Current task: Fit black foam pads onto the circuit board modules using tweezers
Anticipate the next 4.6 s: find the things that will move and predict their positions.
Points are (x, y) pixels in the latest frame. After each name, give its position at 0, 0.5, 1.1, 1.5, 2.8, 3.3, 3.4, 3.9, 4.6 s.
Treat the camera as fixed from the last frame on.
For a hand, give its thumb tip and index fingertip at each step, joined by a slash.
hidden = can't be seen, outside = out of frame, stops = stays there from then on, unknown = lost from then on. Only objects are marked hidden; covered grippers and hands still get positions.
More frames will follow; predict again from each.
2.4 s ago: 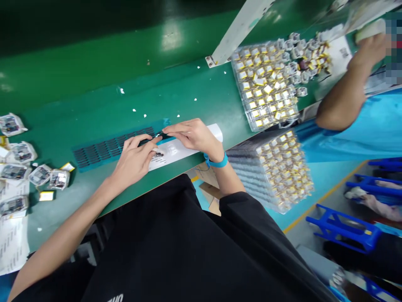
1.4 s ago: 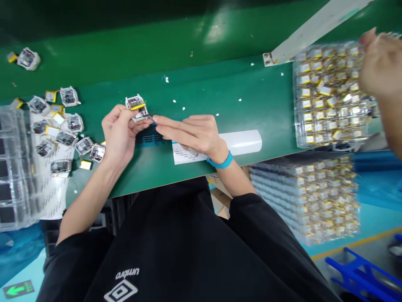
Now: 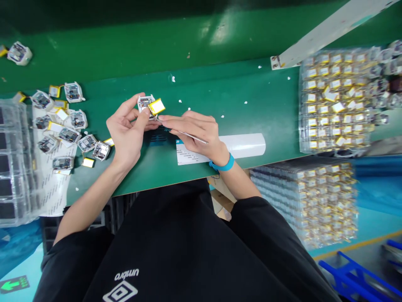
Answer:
metal tweezers: (182, 131) (184, 122) (182, 125) (199, 107) (179, 128) (182, 128) (182, 127) (174, 130) (175, 135)
white circuit board module with battery: (147, 107) (110, 66) (61, 45) stops
white circuit board module with battery: (74, 92) (74, 92) (75, 105) (130, 100) (162, 131) stops
left hand: (152, 104)/(145, 94) (127, 80)/(115, 61) (85, 109)/(64, 87) (136, 94)/(121, 89) (170, 128)/(169, 124) (172, 130)/(169, 126) (171, 129)/(168, 125) (170, 128)/(158, 127) (168, 125)/(158, 129)
right hand: (172, 130)/(160, 124) (177, 123)/(164, 117) (174, 124)/(159, 119) (188, 109)/(175, 111) (175, 121)/(164, 119) (177, 122)/(164, 122) (178, 119)/(166, 117) (174, 124)/(164, 123) (170, 129)/(162, 126)

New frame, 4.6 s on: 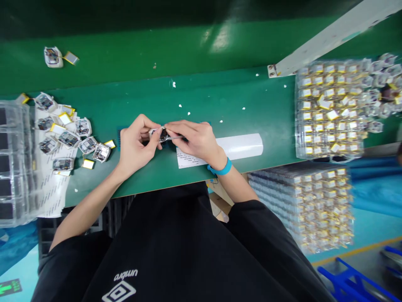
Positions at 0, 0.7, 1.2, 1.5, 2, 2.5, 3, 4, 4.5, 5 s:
metal tweezers: (175, 138) (215, 107) (219, 156) (219, 159) (222, 156) (213, 155) (211, 154) (205, 157) (229, 141) (222, 140)
white circuit board module with battery: (160, 135) (174, 146) (184, 158) (188, 166) (186, 160) (184, 158) (186, 158) (184, 159) (197, 157) (195, 146)
left hand: (168, 129)/(157, 132) (180, 148)/(180, 143) (179, 159)/(188, 159) (186, 166)/(192, 168) (184, 159)/(192, 156) (183, 165)/(195, 151) (185, 166)/(194, 150) (184, 159)/(190, 151) (188, 153)/(192, 153) (187, 143)/(194, 141)
right hand: (170, 132)/(161, 130) (204, 109)/(185, 131) (220, 147)/(211, 163) (219, 148)/(206, 161) (232, 149)/(220, 154) (210, 150)/(201, 154) (208, 150)/(200, 154) (204, 152)/(195, 156) (223, 140)/(213, 138) (213, 137)/(206, 136)

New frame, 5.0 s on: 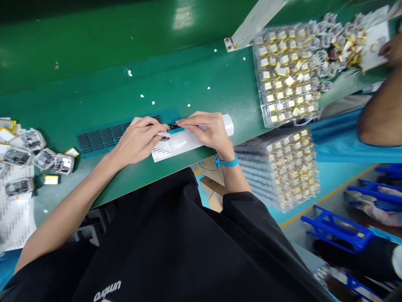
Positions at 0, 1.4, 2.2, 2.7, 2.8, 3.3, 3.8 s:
metal tweezers: (192, 125) (121, 129) (138, 131) (141, 120) (141, 122) (138, 125) (138, 124)
white circuit board module with battery: (163, 137) (49, 101) (64, 99) (59, 90) (47, 83) outside outside
white circuit board module with battery: (33, 139) (33, 139) (33, 139) (33, 139) (33, 139) (32, 139) (37, 118)
left hand: (159, 135)/(168, 132) (95, 106)/(81, 116) (98, 101)/(83, 93) (94, 94)/(71, 85) (80, 84)/(52, 74) (52, 143)/(22, 150) (48, 109)/(32, 109)
right hand: (183, 124)/(176, 124) (132, 128)/(106, 131) (132, 128)/(109, 127) (134, 121)/(114, 119) (133, 120)/(116, 119) (133, 122)/(114, 123) (132, 123)/(113, 122)

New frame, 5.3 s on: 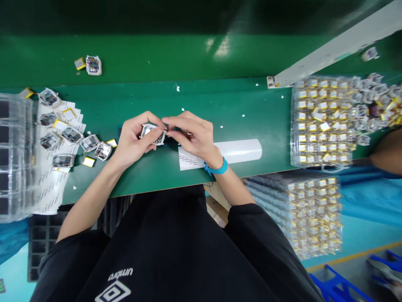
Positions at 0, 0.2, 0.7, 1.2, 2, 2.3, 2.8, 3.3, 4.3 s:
metal tweezers: (177, 130) (183, 133) (187, 133) (180, 126) (180, 131) (183, 125) (173, 136) (185, 134) (201, 109)
white circuit board module with battery: (153, 133) (157, 138) (161, 139) (156, 132) (157, 133) (155, 130) (159, 133) (166, 137) (171, 139)
left hand: (171, 130)/(162, 131) (177, 136)/(166, 136) (178, 134)/(167, 135) (172, 128)/(161, 128) (167, 130)/(162, 128) (162, 129)/(160, 125) (165, 131)/(158, 126) (167, 132)/(160, 132) (172, 136)/(174, 137)
right hand: (168, 132)/(159, 125) (167, 135)/(163, 132) (169, 135)/(168, 133) (167, 124)/(163, 124) (168, 127)/(161, 124) (174, 119)/(162, 109) (173, 126)/(162, 127) (166, 129)/(159, 128) (243, 92)/(192, 102)

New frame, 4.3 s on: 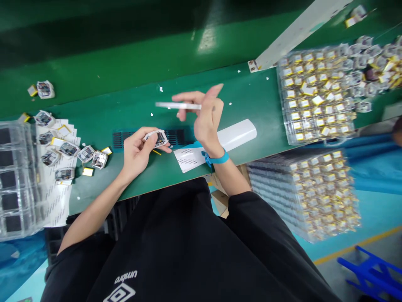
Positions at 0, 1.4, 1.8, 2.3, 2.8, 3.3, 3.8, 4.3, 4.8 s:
metal tweezers: (181, 106) (210, 146) (209, 151) (204, 150) (203, 152) (218, 149) (214, 141) (204, 125) (153, 136)
white circuit board module with battery: (157, 138) (183, 160) (178, 149) (175, 150) (174, 151) (176, 147) (185, 156) (144, 136) (118, 116)
left hand: (160, 135)/(164, 136) (178, 163)/(185, 158) (180, 156)/(185, 140) (181, 161)/(185, 142) (180, 160)/(184, 142) (174, 149)/(182, 142) (177, 150)/(186, 146) (133, 129)/(141, 130) (127, 118)/(121, 122)
right hand: (213, 83)/(173, 100) (210, 138)/(201, 147) (204, 144)/(197, 149) (195, 145)/(189, 149) (194, 146)/(188, 150) (206, 147)/(200, 146) (201, 142)/(195, 141) (192, 124)/(180, 116) (154, 139)/(140, 138)

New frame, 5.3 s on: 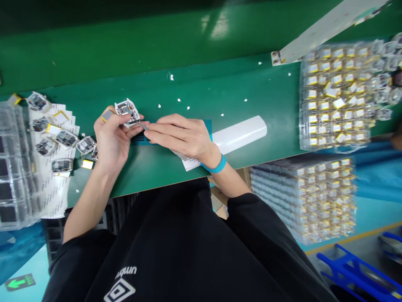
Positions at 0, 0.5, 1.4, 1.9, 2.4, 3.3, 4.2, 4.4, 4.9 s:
metal tweezers: (160, 134) (172, 140) (179, 126) (180, 127) (178, 128) (185, 124) (168, 136) (168, 135) (180, 124)
white circuit board module with battery: (128, 113) (127, 119) (86, 71) (32, 52) stops
white circuit board module with battery: (96, 153) (96, 153) (96, 153) (101, 152) (106, 158) (159, 116) (152, 122) (153, 122) (149, 130)
blue sheet of black foam pads: (160, 136) (160, 137) (152, 137) stops
left hand: (132, 114)/(122, 117) (138, 119)/(123, 127) (103, 81)/(87, 67) (109, 152)/(98, 151) (115, 155)/(113, 148) (164, 113)/(161, 109) (148, 118)/(161, 111) (150, 120)/(163, 113) (158, 124)/(163, 125)
right hand: (156, 137)/(141, 136) (158, 140)/(144, 137) (171, 126)/(155, 116) (173, 126)/(158, 117) (171, 129)/(156, 120) (165, 121)/(162, 108) (158, 129)/(150, 126) (159, 128)/(153, 126) (163, 120)/(160, 116)

